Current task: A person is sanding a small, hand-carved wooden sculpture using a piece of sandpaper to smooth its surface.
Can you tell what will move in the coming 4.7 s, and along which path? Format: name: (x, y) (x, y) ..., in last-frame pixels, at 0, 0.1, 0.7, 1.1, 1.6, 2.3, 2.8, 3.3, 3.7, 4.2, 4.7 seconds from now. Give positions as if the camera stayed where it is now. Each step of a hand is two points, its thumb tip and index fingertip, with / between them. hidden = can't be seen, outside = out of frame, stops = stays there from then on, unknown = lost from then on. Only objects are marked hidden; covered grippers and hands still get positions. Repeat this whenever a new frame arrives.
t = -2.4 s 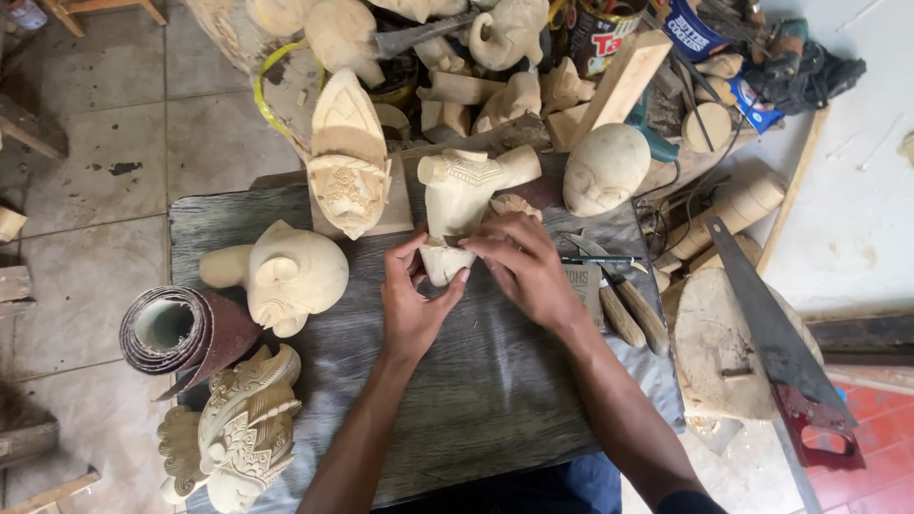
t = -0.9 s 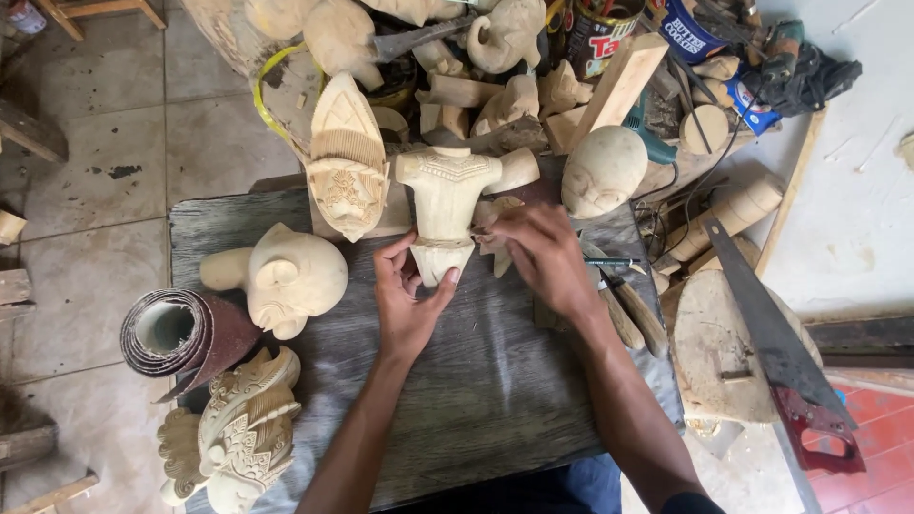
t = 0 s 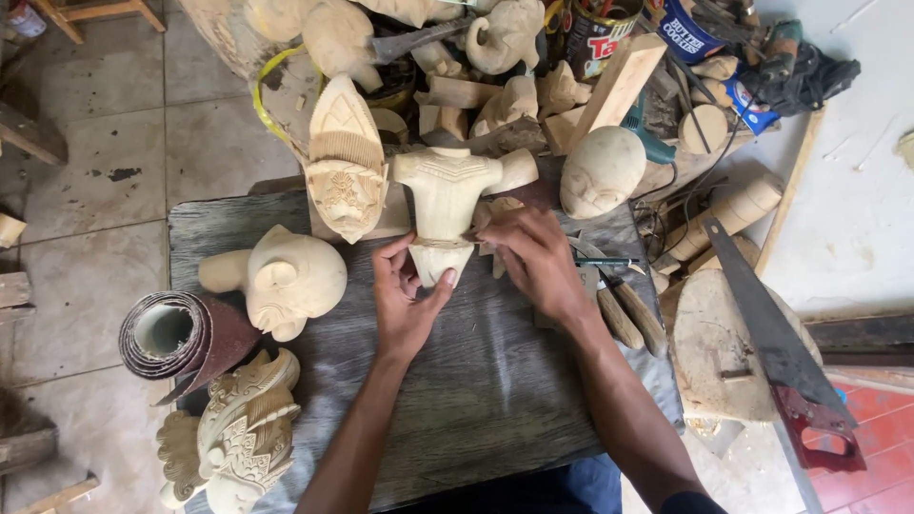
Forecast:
carved wooden torso: (444, 211) (443, 211) (446, 213) (442, 211) (450, 214) (451, 215) (454, 214) (447, 215) (464, 222) stops
small folded sandpaper piece: (476, 236) (479, 233) (478, 235) (480, 231) (476, 237) (479, 234) (447, 251) (474, 236) (499, 212) (493, 213) (487, 207)
left hand: (456, 278)/(412, 238) (453, 277)/(409, 238) (454, 278)/(411, 237) (448, 275)/(409, 237) (457, 278)/(417, 237) (465, 278)/(418, 239) (463, 278)/(421, 240) (462, 275)/(414, 238) (473, 285)/(432, 244) stops
right hand: (500, 236)/(483, 238) (508, 229)/(492, 230) (501, 237)/(484, 236) (506, 236)/(489, 232) (500, 244)/(484, 243) (505, 241)/(488, 240) (478, 255)/(461, 254) (506, 237)/(482, 236) (521, 224)/(506, 221) (508, 225)/(503, 225) (509, 221)/(489, 212)

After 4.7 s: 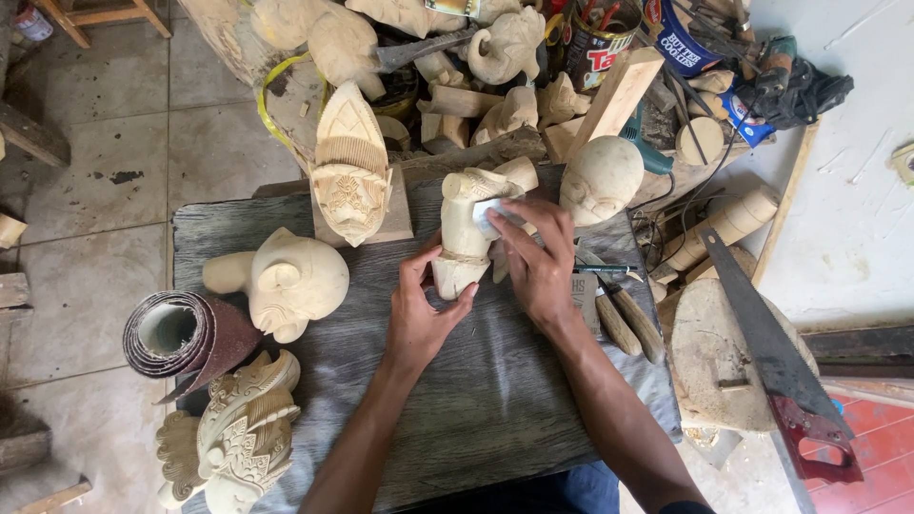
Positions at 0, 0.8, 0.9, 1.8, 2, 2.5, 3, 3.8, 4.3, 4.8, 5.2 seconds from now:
small folded sandpaper piece: (487, 213) (493, 210) (462, 236) (489, 212) (461, 240) (497, 212) (465, 237) (484, 225) (488, 222) (474, 231) (482, 223)
right hand: (508, 226)/(489, 218) (514, 223)/(494, 215) (479, 248)/(461, 243) (513, 229)/(493, 217) (484, 254)/(463, 249) (515, 231)/(496, 219) (486, 258)/(466, 251) (500, 245)/(474, 231) (501, 248)/(477, 235) (490, 249)/(469, 239) (495, 245)/(469, 231)

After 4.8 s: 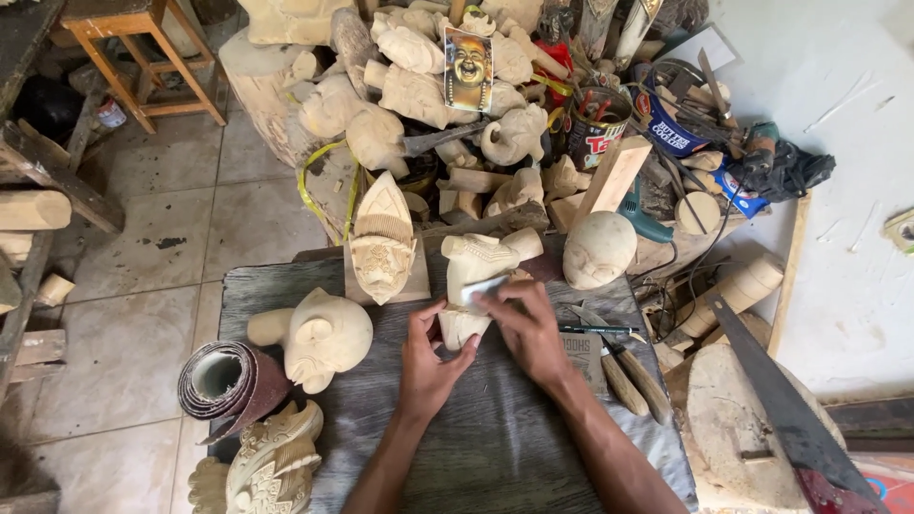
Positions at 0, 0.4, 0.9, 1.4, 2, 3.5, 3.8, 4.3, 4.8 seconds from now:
small folded sandpaper piece: (481, 291) (488, 284) (501, 275) (477, 298) (499, 276) (478, 294) (501, 276) (475, 297) (500, 275)
right hand: (496, 307)/(477, 298) (500, 303)/(477, 291) (514, 297)/(496, 284) (494, 313)/(474, 306) (512, 298)/(493, 286) (490, 311)/(469, 303) (512, 297)/(487, 285) (491, 312)/(470, 304) (515, 292)/(494, 281)

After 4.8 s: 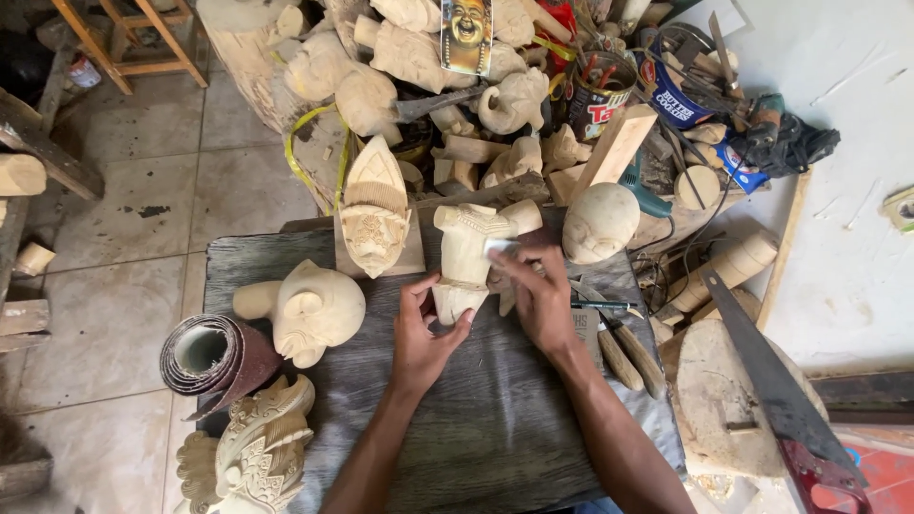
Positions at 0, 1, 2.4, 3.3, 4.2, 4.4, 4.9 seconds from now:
small folded sandpaper piece: (500, 248) (492, 255) (499, 246) (471, 275) (503, 245) (476, 269) (503, 251)
right hand: (515, 267)/(493, 254) (495, 272)/(476, 261) (511, 270)/(492, 256) (489, 291)/(468, 284) (519, 266)/(502, 250) (496, 284)/(473, 274) (520, 268)/(498, 254)

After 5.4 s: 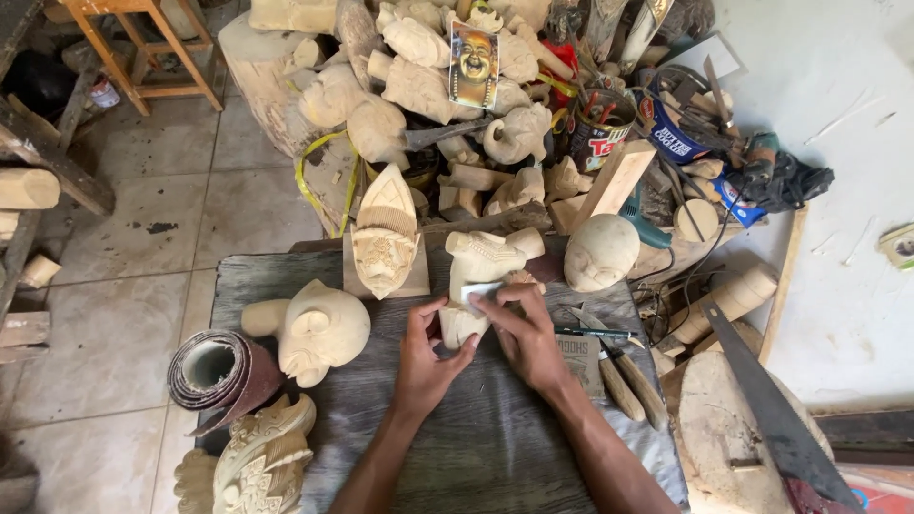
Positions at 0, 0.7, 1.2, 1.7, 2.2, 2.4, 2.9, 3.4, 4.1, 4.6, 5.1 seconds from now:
carved wooden torso: (474, 281) (475, 282) (473, 285) (475, 286) (473, 282) (475, 282) (473, 288) (476, 289) (488, 290) (491, 291) (478, 308)
small folded sandpaper piece: (480, 293) (477, 295) (503, 273) (492, 283) (474, 299) (471, 303) (458, 315) (468, 321) (481, 322) (491, 311) (470, 296)
left hand: (475, 340)/(441, 300) (476, 340)/(442, 301) (476, 340)/(442, 301) (477, 341)/(444, 302) (474, 341)/(441, 300) (477, 343)/(444, 301) (463, 331)/(440, 303) (461, 326)/(442, 303) (472, 326)/(446, 298) (494, 335)/(497, 313) (476, 321)/(489, 307)
right hand: (497, 310)/(476, 300) (495, 311)/(474, 301) (519, 293)/(500, 280) (506, 299)/(483, 288) (495, 315)/(475, 304) (484, 323)/(475, 306) (477, 347)/(464, 327) (514, 320)/(522, 313) (485, 326)/(482, 294) (498, 335)/(497, 311) (512, 335)/(504, 296)

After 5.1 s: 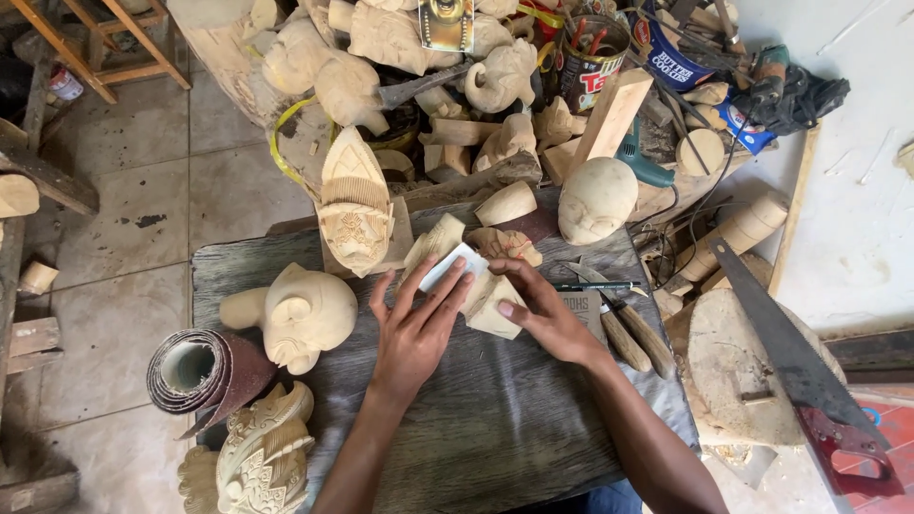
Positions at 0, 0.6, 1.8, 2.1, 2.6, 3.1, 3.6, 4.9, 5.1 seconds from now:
small folded sandpaper piece: (453, 268) (449, 271) (446, 275) (448, 274) (449, 277) (451, 276) (450, 277) (433, 264) (457, 277)
left hand: (462, 294)/(474, 278) (457, 294)/(469, 278) (453, 299)/(467, 281) (457, 301)/(468, 283) (458, 300)/(471, 283) (458, 298)/(469, 281) (457, 301)/(471, 286) (443, 287)/(453, 274) (465, 306)/(478, 290)
right hand: (504, 304)/(493, 263) (506, 295)/(491, 268) (516, 288)/(501, 263) (516, 288)/(501, 265) (509, 294)/(491, 272) (513, 294)/(495, 271) (491, 318)/(493, 247) (479, 325)/(489, 261) (483, 323)/(492, 262)

